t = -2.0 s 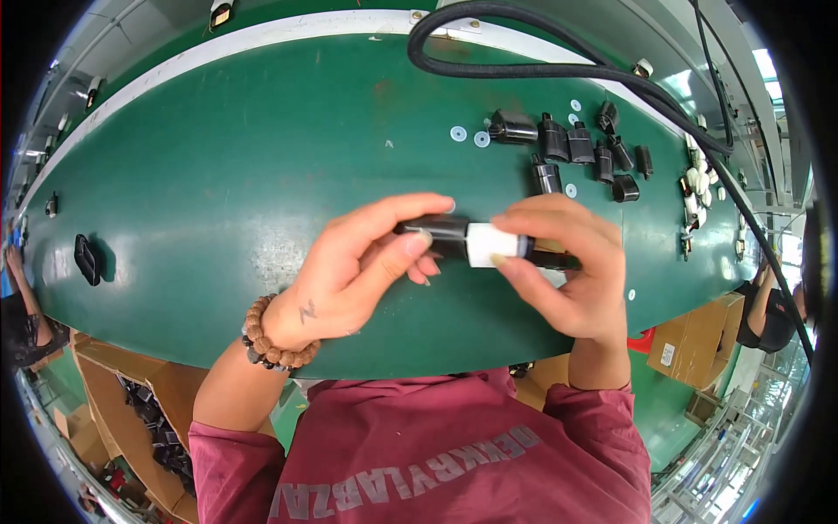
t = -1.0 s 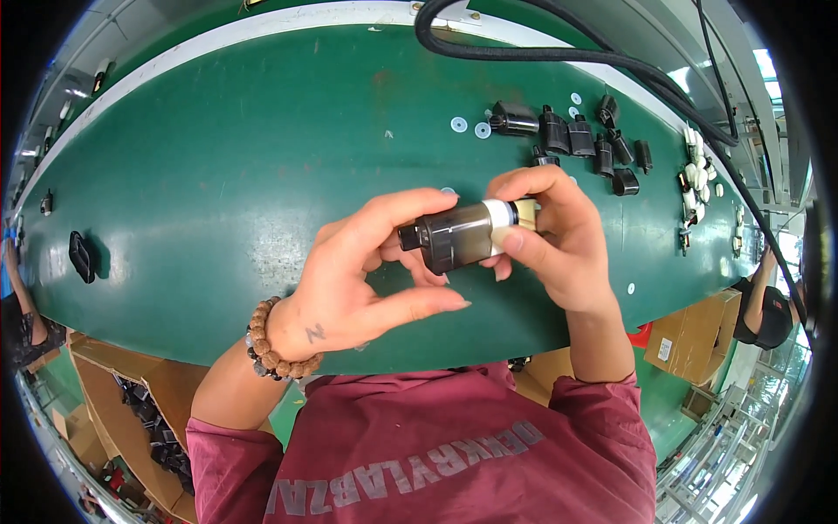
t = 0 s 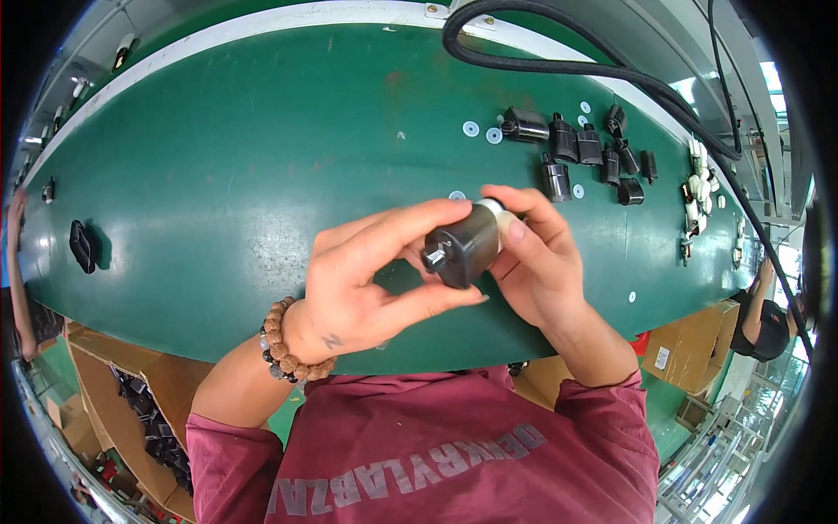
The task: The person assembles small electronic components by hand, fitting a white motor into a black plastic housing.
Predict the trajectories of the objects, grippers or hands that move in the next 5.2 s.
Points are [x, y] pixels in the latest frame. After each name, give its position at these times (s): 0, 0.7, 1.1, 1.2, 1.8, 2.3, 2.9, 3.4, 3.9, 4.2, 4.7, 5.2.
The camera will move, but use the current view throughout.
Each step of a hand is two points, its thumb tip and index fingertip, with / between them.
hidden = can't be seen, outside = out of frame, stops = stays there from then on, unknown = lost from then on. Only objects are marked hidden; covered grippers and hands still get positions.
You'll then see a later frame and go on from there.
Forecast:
black plastic housing: [461, 249] [477, 268] [475, 267] [476, 267] [475, 267] [453, 250] [487, 208] [488, 213] [482, 240] [484, 245] [487, 240] [493, 256]
white motor assembly with circuit board: [494, 217] [453, 225] [458, 219] [457, 218] [480, 226] [502, 233] [487, 269] [485, 276] [481, 295] [481, 299] [484, 294] [487, 311]
left hand: [460, 295]/[458, 203] [478, 309]/[474, 224] [481, 306]/[469, 220] [482, 307]/[468, 220] [477, 305]/[470, 219] [454, 275]/[463, 215] [466, 299]/[475, 242] [468, 323]/[485, 253] [471, 343]/[488, 228] [463, 348]/[489, 235] [473, 339]/[494, 226] [477, 355]/[494, 241]
right hand: [518, 229]/[494, 190] [485, 236]/[440, 212] [489, 231]/[452, 204] [487, 232]/[449, 206] [495, 231]/[448, 210] [481, 260]/[470, 247] [484, 271]/[492, 170] [475, 274]/[491, 172] [474, 286]/[485, 192] [474, 295]/[488, 204] [482, 288]/[494, 189] [491, 288]/[497, 205]

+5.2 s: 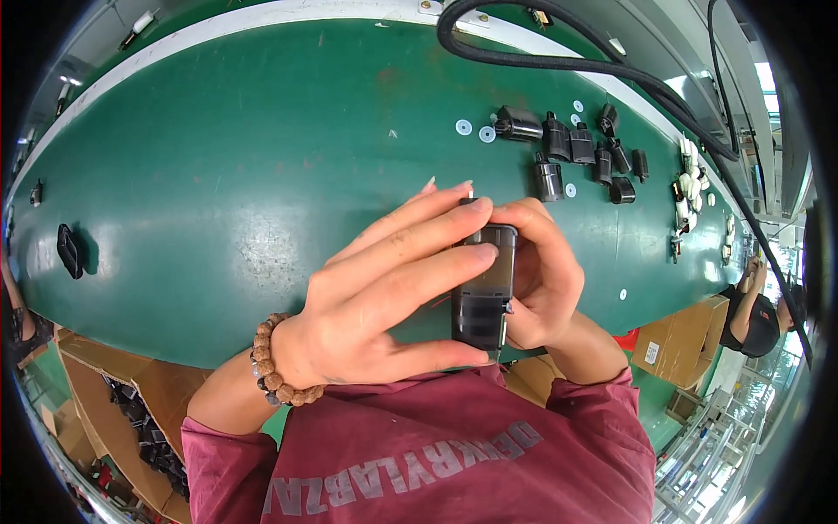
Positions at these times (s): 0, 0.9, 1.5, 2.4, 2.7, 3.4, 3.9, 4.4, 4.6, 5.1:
black plastic housing: hidden hidden hidden [84, 416] [248, 302] [418, 198] [426, 199] [438, 224] [441, 235] [469, 225]
white motor assembly with circuit board: [538, 16] [538, 16] [579, 14] [544, 216] [539, 257] [533, 257] [506, 247] [520, 249] [530, 247] [536, 214]
left hand: [472, 358]/[490, 245] [132, 378]/[134, 372] [145, 367]/[146, 357] [89, 413]/[74, 401] [278, 306]/[225, 266] [416, 224]/[432, 168] [422, 217]/[408, 137] [438, 257]/[432, 191] [441, 268]/[438, 205] [453, 276]/[452, 188]
right hand: [485, 290]/[491, 206] [636, 294]/[627, 297] [571, 13]/[579, 6] [524, 247]/[516, 174] [543, 259]/[523, 200] [517, 277]/[506, 222] [485, 262]/[495, 221] [497, 264]/[502, 225] [506, 261]/[509, 224] [522, 230]/[530, 181]

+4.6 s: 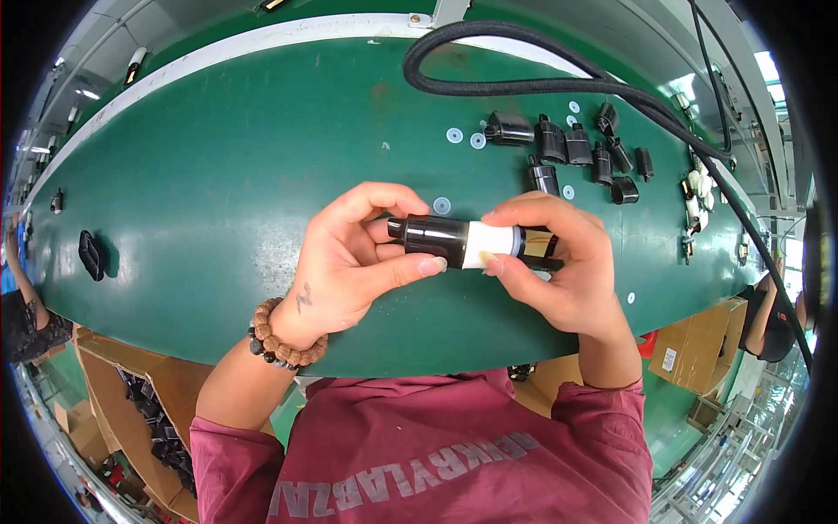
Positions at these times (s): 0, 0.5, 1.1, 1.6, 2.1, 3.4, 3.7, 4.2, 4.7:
black plastic housing: [429, 238] [453, 227] [453, 265] [453, 266] [450, 262] [449, 270] [455, 274] [456, 271] [450, 268]
white motor assembly with circuit board: [509, 246] [511, 212] hidden hidden [438, 214] hidden hidden hidden hidden
left hand: [430, 271]/[425, 209] [440, 278]/[434, 193] [458, 301]/[440, 225] [458, 306]/[434, 228] [458, 297]/[432, 227] [457, 309]/[432, 230] [458, 311]/[435, 236] [462, 304]/[437, 234] [457, 309]/[434, 228]
right hand: [495, 263]/[495, 226] [509, 231]/[516, 183] [481, 231]/[450, 209] [475, 229]/[448, 212] [473, 224]/[451, 203] [481, 235]/[451, 218] [471, 235]/[442, 223] stops

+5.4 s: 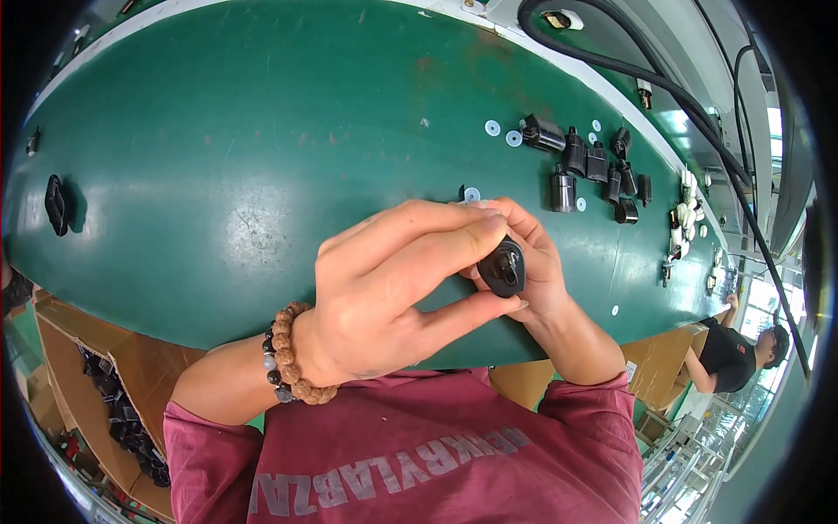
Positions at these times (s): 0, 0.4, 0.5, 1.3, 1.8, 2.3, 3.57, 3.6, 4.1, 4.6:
black plastic housing: [503, 266] [500, 261] [497, 262] [482, 215] [523, 223] [520, 223] [517, 266] [516, 267] [517, 249] [560, 398]
white motor assembly with circuit board: hidden hidden hidden [524, 230] [504, 281] [503, 274] [512, 323] [512, 324] [511, 307] [562, 404]
left hand: [491, 304]/[502, 224] [490, 300]/[496, 221] [489, 301]/[495, 222] [466, 250]/[482, 205] [483, 323]/[521, 242] [478, 319]/[502, 247] [502, 357]/[523, 249] [501, 357]/[521, 247] [487, 365]/[511, 231] [47, 357]/[46, 331]
right hand: [503, 229]/[482, 211] [503, 227]/[480, 211] [507, 223]/[479, 209] [536, 287]/[586, 199] [499, 280]/[522, 174] [487, 272]/[535, 171] [522, 324]/[533, 217] [521, 324]/[534, 220] [490, 290]/[538, 202] [567, 404]/[554, 377]

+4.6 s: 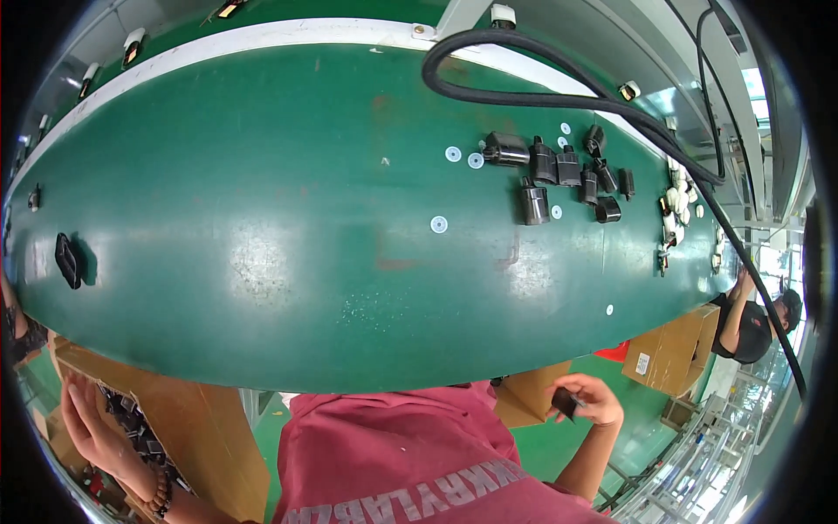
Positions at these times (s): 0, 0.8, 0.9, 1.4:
white motor assembly with circuit board: [503, 17] [529, 25] [525, 23] [599, 73]
left hand: [73, 399]/[69, 376] [142, 379]/[130, 367] [145, 386]/[131, 373] [134, 390]/[114, 371]
right hand: [571, 407]/[557, 382] [513, 29]/[532, 20] [510, 25]/[533, 17] [607, 61]/[579, 50]

